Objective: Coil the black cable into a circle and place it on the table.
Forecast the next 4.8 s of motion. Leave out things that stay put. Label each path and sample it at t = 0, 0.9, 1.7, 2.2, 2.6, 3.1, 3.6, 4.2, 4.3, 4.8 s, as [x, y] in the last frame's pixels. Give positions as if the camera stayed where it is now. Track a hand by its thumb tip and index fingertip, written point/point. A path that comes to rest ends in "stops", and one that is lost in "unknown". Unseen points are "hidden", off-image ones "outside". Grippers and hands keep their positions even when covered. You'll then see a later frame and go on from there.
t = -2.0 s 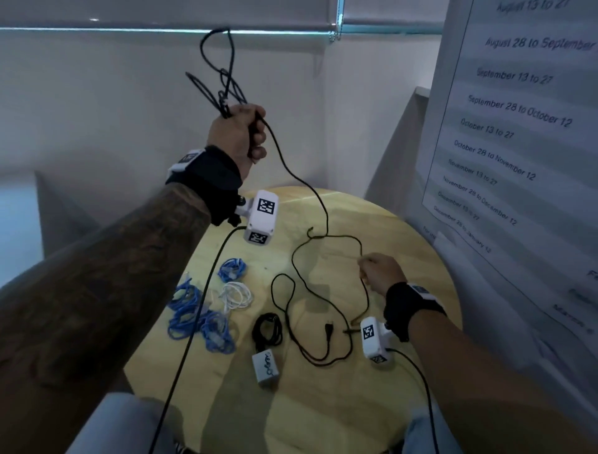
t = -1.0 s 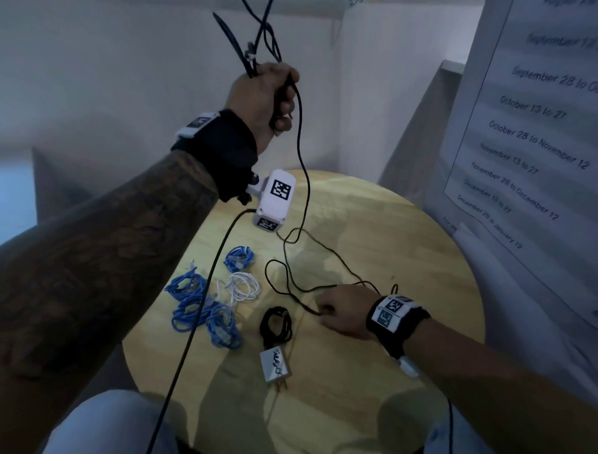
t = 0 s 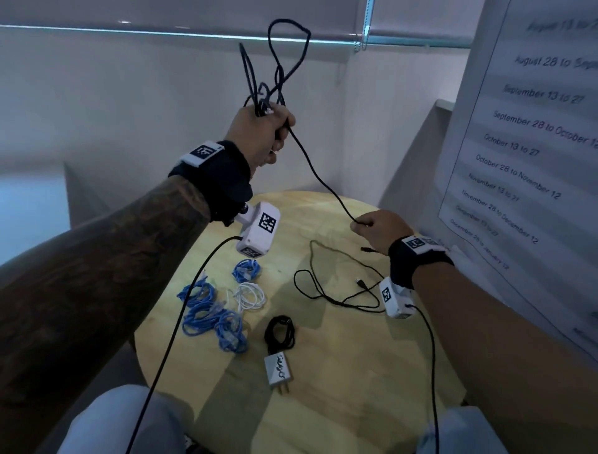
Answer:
black USB cable: [274, 98] [350, 221] [353, 298] [328, 286] [332, 280] [309, 292] [325, 294] [299, 291] [301, 293] [338, 296]
left hand: [280, 113]/[290, 127] [342, 241]/[340, 219] [335, 244]/[335, 261] [310, 232]/[320, 229] [321, 261]/[339, 270] [287, 249]/[294, 240] [317, 273]/[333, 283] [276, 242]/[284, 241] [295, 257]/[304, 260] [297, 247]/[294, 272]
right hand: [351, 223]/[354, 226] [408, 288]/[402, 274] [379, 221]/[378, 239] [326, 278]/[325, 294] [346, 237]/[347, 248] [305, 297]/[307, 304] [334, 258]/[332, 269] [304, 319]/[299, 322] [308, 306]/[297, 307] [351, 263]/[358, 266]

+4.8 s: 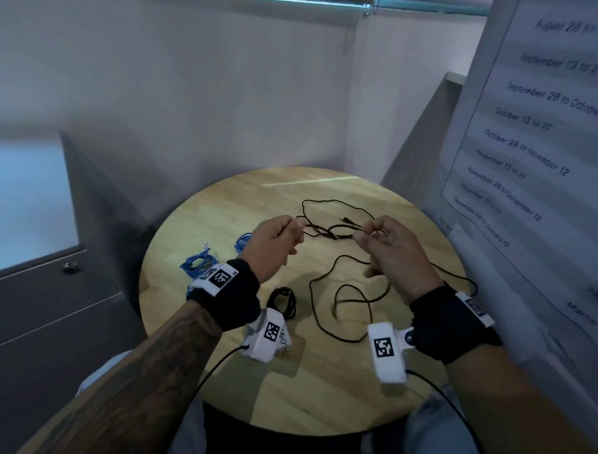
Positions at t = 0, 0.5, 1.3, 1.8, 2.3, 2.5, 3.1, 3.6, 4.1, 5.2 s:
black USB cable: [341, 267] [300, 241] [323, 254] [310, 251] [308, 237] [298, 237] [330, 261] [294, 237] [327, 264] [328, 259]
left hand: [301, 218]/[297, 242] [265, 203]/[275, 201] [317, 237]/[335, 238] [307, 236]/[317, 241] [295, 215]/[309, 213] [288, 217]/[299, 216] [331, 247]/[346, 259] [280, 216]/[294, 216] [329, 249]/[343, 263] [327, 242]/[343, 254]
right hand: [355, 235]/[361, 238] [323, 268]/[330, 287] [339, 240]/[326, 240] [328, 250]/[330, 264] [325, 258]/[319, 273] [316, 265]/[316, 278] [352, 227]/[347, 238] [311, 278]/[313, 294] [344, 235]/[341, 242] [353, 237]/[341, 233]

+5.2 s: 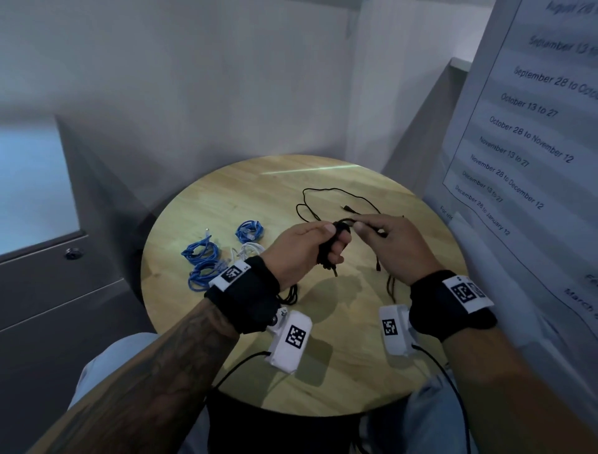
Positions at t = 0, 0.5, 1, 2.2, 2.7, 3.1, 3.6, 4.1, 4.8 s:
black USB cable: [331, 245] [289, 215] [334, 245] [314, 249] [316, 256] [296, 247] [307, 253] [317, 258] [323, 271]
left hand: [330, 228]/[347, 240] [280, 197]/[290, 196] [328, 223]/[344, 238] [308, 221]/[313, 241] [308, 231]/[314, 251] [283, 218]/[287, 237] [291, 228]/[298, 246] [305, 234]/[324, 249] [332, 261]/[323, 266]
right hand: [356, 224]/[344, 220] [309, 272]/[315, 287] [352, 221]/[348, 233] [318, 249]/[317, 255] [320, 252]/[332, 265] [337, 238]/[337, 251] [324, 249]/[316, 247] [312, 243]/[316, 255] [330, 236]/[335, 243]

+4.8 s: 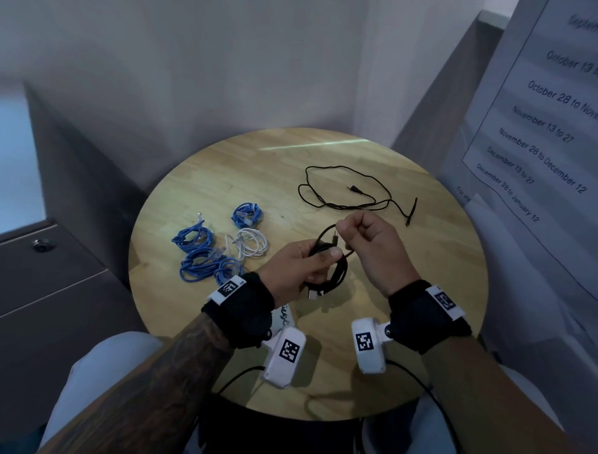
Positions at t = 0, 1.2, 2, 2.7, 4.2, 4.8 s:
black USB cable: [328, 266] [312, 250] [320, 246] [322, 254] [327, 258] [328, 255]
left hand: [339, 254]/[328, 260] [309, 228]/[319, 235] [312, 227]/[326, 233] [329, 245]/[335, 240] [336, 243]/[338, 244] [337, 233]/[339, 241]
right hand: [337, 225]/[342, 234] [369, 208]/[366, 208] [305, 261]/[320, 221] [334, 222]/[333, 227] [350, 218]/[343, 224] [344, 223]/[346, 233]

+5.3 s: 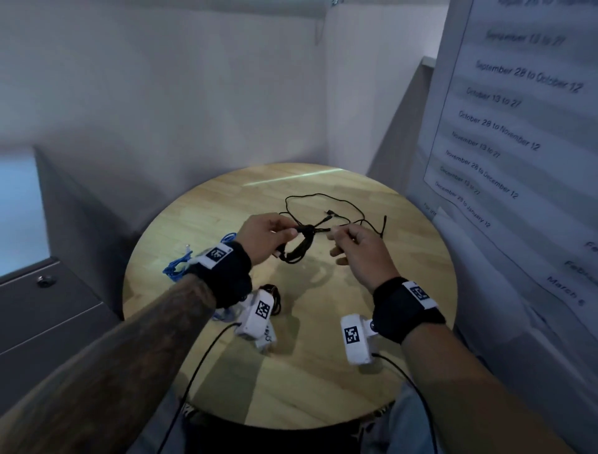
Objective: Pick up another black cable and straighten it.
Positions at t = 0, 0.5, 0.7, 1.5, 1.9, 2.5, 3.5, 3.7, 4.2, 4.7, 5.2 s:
black USB cable: [299, 242] [281, 272] stops
thin black USB cable: [330, 213] [330, 213] [330, 213] [382, 211] [374, 246] [334, 284] [305, 248] [306, 247] [325, 235] [320, 234] [300, 223]
left hand: [293, 232]/[294, 228] [286, 245]/[285, 238] [324, 210]/[320, 205] [398, 171]/[400, 171] [338, 221]/[335, 234] [320, 223]/[333, 233] [250, 175]/[260, 166] [277, 193]/[289, 186] [322, 217]/[346, 214] [312, 217]/[328, 222] [283, 202]/[300, 200]
right hand: [335, 228]/[330, 239] [326, 289]/[333, 294] [337, 280]/[344, 286] [403, 195]/[425, 170] [384, 209]/[383, 208] [315, 291]/[321, 309] [332, 268]/[351, 303] [324, 276]/[341, 309] [348, 232]/[337, 240] [336, 256]/[342, 275] [313, 251]/[301, 271]

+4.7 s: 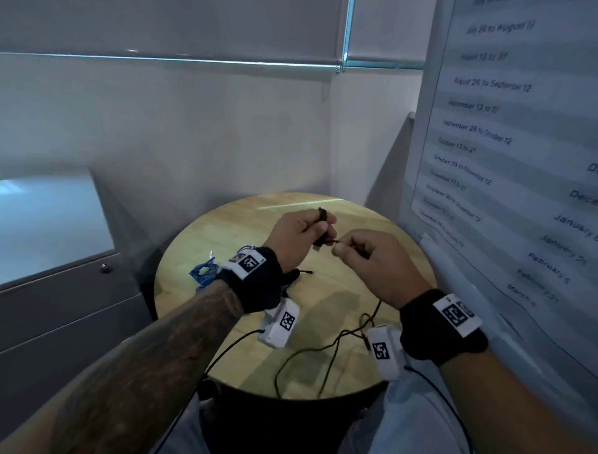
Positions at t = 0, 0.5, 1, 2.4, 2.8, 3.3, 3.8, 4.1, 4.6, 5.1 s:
thin black USB cable: [324, 236] [309, 227] [310, 253] [288, 236] [298, 247] [292, 240] [305, 267] [303, 264] [294, 266] [275, 269]
left hand: [320, 220]/[331, 224] [300, 208]/[312, 207] [312, 238]/[324, 253] [281, 219]/[296, 216] [299, 239]/[309, 246] [286, 224]/[303, 224] [308, 248]/[315, 268] [306, 240]/[302, 260] [290, 248]/[293, 262] [268, 248]/[264, 265]
right hand: [336, 245]/[340, 258] [320, 246]/[310, 259] [327, 231]/[327, 237] [302, 260]/[294, 274] [306, 260]/[306, 271] [309, 261]/[302, 270] [321, 257]/[317, 264] [320, 251]/[311, 255] [302, 270]/[301, 274] [304, 282]/[303, 290]

